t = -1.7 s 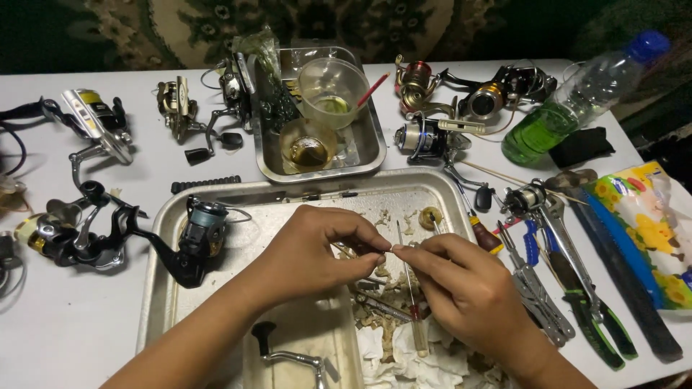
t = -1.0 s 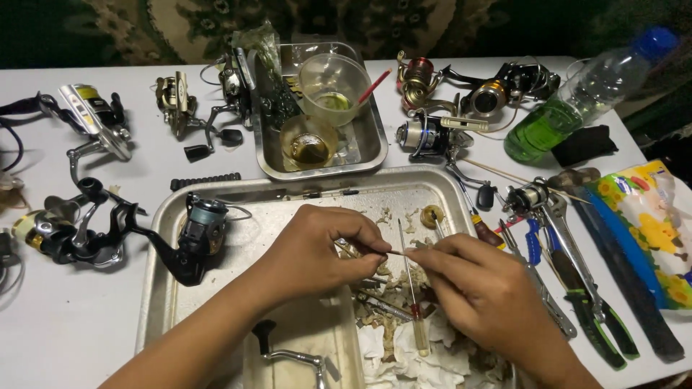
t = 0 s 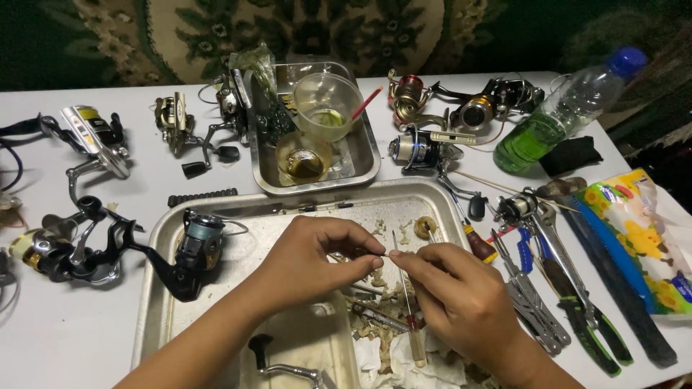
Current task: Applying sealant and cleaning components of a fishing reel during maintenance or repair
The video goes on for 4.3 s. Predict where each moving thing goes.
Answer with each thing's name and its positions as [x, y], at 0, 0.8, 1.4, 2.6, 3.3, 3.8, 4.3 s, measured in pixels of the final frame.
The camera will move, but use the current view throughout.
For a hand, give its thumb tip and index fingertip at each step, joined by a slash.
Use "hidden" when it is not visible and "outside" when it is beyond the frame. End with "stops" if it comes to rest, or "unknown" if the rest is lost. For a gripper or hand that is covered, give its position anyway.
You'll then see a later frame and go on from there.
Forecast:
thin stick with dark tip: [387, 256] [387, 260] [394, 259] [389, 264] [395, 270] [402, 261] [403, 263]
tiny metal reel part: [381, 256] [383, 260] [382, 260] [383, 265] [388, 272] [385, 260] [384, 262]
left hand: [378, 263]/[381, 254] [382, 267]/[386, 260] [380, 267]/[384, 257] [381, 272]/[384, 264] [386, 277]/[390, 271] [383, 266]/[386, 256] [381, 269]/[387, 260]
right hand: [416, 269]/[396, 254] [410, 271]/[394, 259] [420, 271]/[403, 258] [415, 283]/[391, 261] [421, 285]/[397, 265] [426, 276]/[410, 262] [432, 278]/[410, 263]

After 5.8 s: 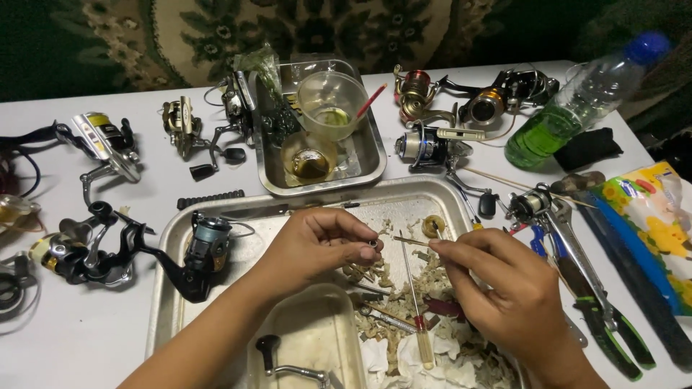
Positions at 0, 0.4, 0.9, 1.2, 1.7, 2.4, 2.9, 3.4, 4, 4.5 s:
thin stick with dark tip: [417, 242] [411, 248] [405, 249] [402, 251] [412, 243] [400, 294] [411, 260] [417, 253] [397, 274] [417, 292]
tiny metal reel part: [374, 243] [373, 243] [371, 244] [372, 248] [333, 204] [321, 181] [346, 204] [356, 222] [346, 211] [313, 172]
left hand: [370, 254]/[373, 240] [371, 252]/[372, 241] [367, 247]/[372, 241] [370, 254]/[370, 246] [328, 211]/[332, 198] [315, 189]/[327, 174] [339, 209]/[346, 201] [351, 229]/[359, 217] [342, 215]/[350, 209] [307, 176]/[315, 164]
right hand: [444, 257]/[435, 244] [439, 262]/[429, 249] [434, 264]/[423, 252] [429, 262]/[420, 252] [443, 261]/[426, 241] [424, 318]/[411, 300] [438, 278]/[421, 263] [432, 262]/[424, 246] [414, 278]/[404, 265] [388, 124]/[391, 79]

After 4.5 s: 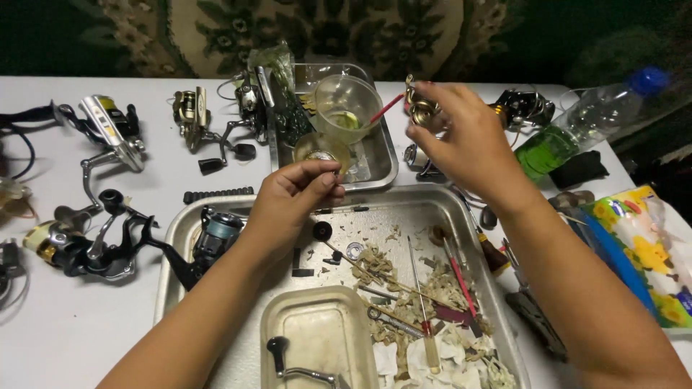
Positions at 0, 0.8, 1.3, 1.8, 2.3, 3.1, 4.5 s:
red-handled small brush: [385, 109] [366, 106] [405, 95] [397, 103] [385, 121] [370, 133] [367, 134]
tiny metal reel part: [335, 173] [328, 167] [341, 130] [327, 117] [313, 137] [320, 139] [321, 143]
left hand: [330, 177]/[336, 165] [323, 171]/[329, 159] [340, 141]/[341, 127] [322, 121]/[326, 113] [311, 142]/[315, 136] [320, 144]/[324, 125] [318, 150]/[326, 124]
right hand: [410, 132]/[416, 89] [367, 102]/[363, 95] [420, 96]/[413, 85] [417, 101]/[415, 90] [404, 118]/[404, 109] [385, 130]/[387, 130] [381, 133]/[380, 132]

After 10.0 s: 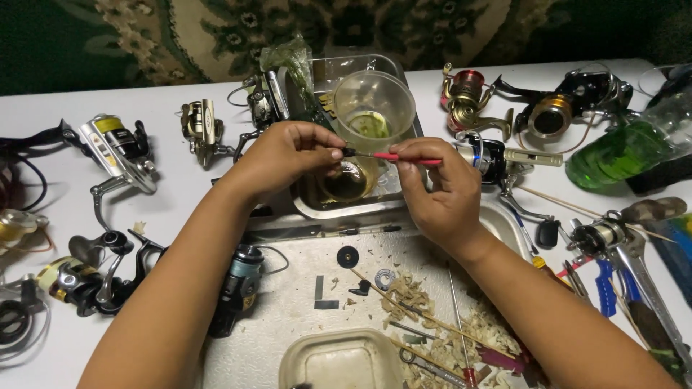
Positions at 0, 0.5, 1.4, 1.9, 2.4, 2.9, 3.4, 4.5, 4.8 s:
red-handled small brush: [393, 157] [397, 156] [395, 159] [397, 158] [393, 166] [390, 163] [387, 165] [425, 131] [425, 131]
left hand: [339, 157]/[342, 146] [337, 153]/[342, 144] [338, 163]/[344, 147] [338, 162]/[344, 149] [336, 161]/[344, 149] [336, 162]/[345, 148] [339, 161]/[345, 148] [351, 190]/[361, 184] [381, 234]/[387, 228]
right hand: [406, 158]/[403, 158] [413, 156]/[410, 155] [407, 159]/[407, 157] [411, 159]/[407, 157] [404, 164]/[400, 164] [398, 163]/[395, 164] [397, 168]/[391, 164] [457, 291]/[446, 285] outside

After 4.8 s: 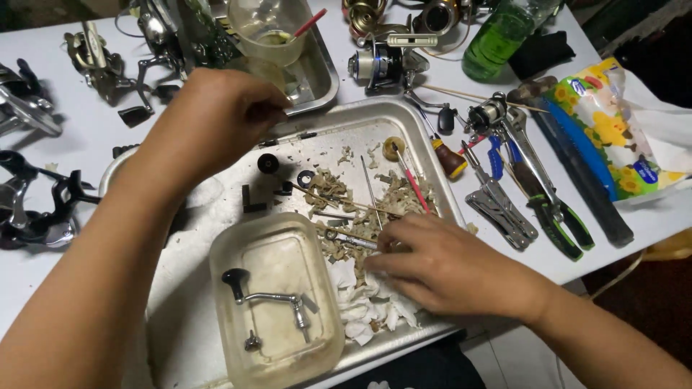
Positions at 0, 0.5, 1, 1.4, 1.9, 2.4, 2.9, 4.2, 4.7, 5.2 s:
crumpled white tissue: [384, 290] [395, 241] [390, 232] [378, 214] [374, 196] [364, 186] [345, 195] [394, 215] [376, 200] [401, 207]
left hand: [280, 120]/[285, 114] [379, 235]/[392, 225] [377, 202]/[392, 193] [361, 191]/[367, 129] [347, 169]/[360, 133] [350, 178]/[362, 139] [350, 230]/[349, 227] [368, 225]/[375, 218] [379, 271]/[363, 243] [362, 249]/[377, 239]
right hand: [383, 281]/[363, 266] [398, 246]/[396, 238] [398, 189]/[387, 172] [379, 178]/[375, 168] [396, 161]/[391, 158] [378, 161]/[376, 155] [356, 193]/[349, 185] [371, 166]/[362, 155] [366, 185]/[355, 170] [392, 176]/[390, 157]

